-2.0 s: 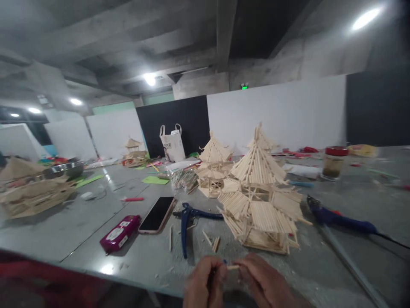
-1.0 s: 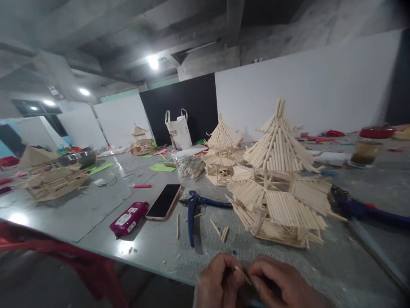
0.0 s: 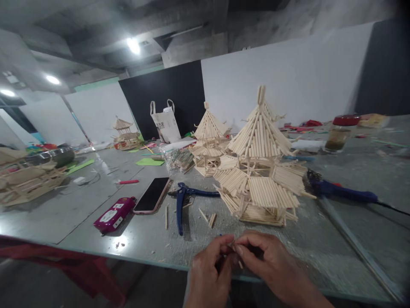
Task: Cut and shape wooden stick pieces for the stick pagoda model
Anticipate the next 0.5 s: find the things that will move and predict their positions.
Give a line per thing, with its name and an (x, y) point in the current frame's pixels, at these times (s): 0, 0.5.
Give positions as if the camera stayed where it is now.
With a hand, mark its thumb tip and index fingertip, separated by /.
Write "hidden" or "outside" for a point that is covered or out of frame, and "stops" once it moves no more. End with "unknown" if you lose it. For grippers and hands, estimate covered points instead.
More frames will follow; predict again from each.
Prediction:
right hand: (236, 246)/(235, 260) (241, 232)/(242, 249)

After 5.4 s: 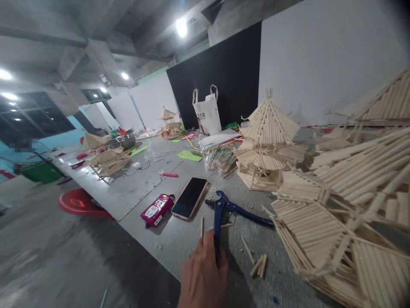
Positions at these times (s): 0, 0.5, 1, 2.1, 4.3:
short wooden stick: hidden hidden (276, 290) (229, 268) hidden
left hand: (215, 250)/(216, 233) (257, 264)/(259, 267) (275, 287)/(268, 299) (236, 268)/(231, 282) unknown

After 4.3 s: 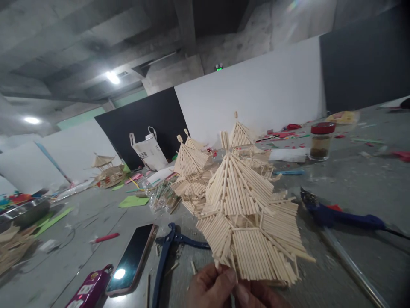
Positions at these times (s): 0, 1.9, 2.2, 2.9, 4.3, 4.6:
short wooden stick: hidden (202, 292) (202, 269) (198, 292) outside outside

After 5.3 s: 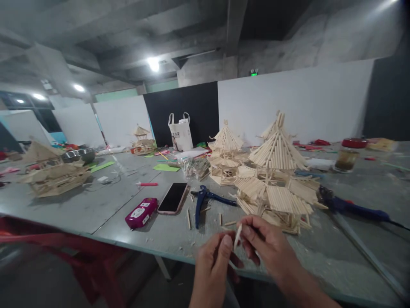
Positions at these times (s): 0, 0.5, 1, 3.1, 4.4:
short wooden stick: (238, 236) (253, 251) (264, 257) (246, 261) (264, 262)
left hand: (231, 235)/(240, 239) (250, 260)/(255, 267) (260, 272)/(262, 268) (249, 256)/(250, 274) (274, 270)/(267, 287)
right hand: (239, 223)/(233, 231) (256, 244)/(251, 252) (267, 248)/(269, 273) (265, 277)/(258, 284) (280, 261)/(284, 283)

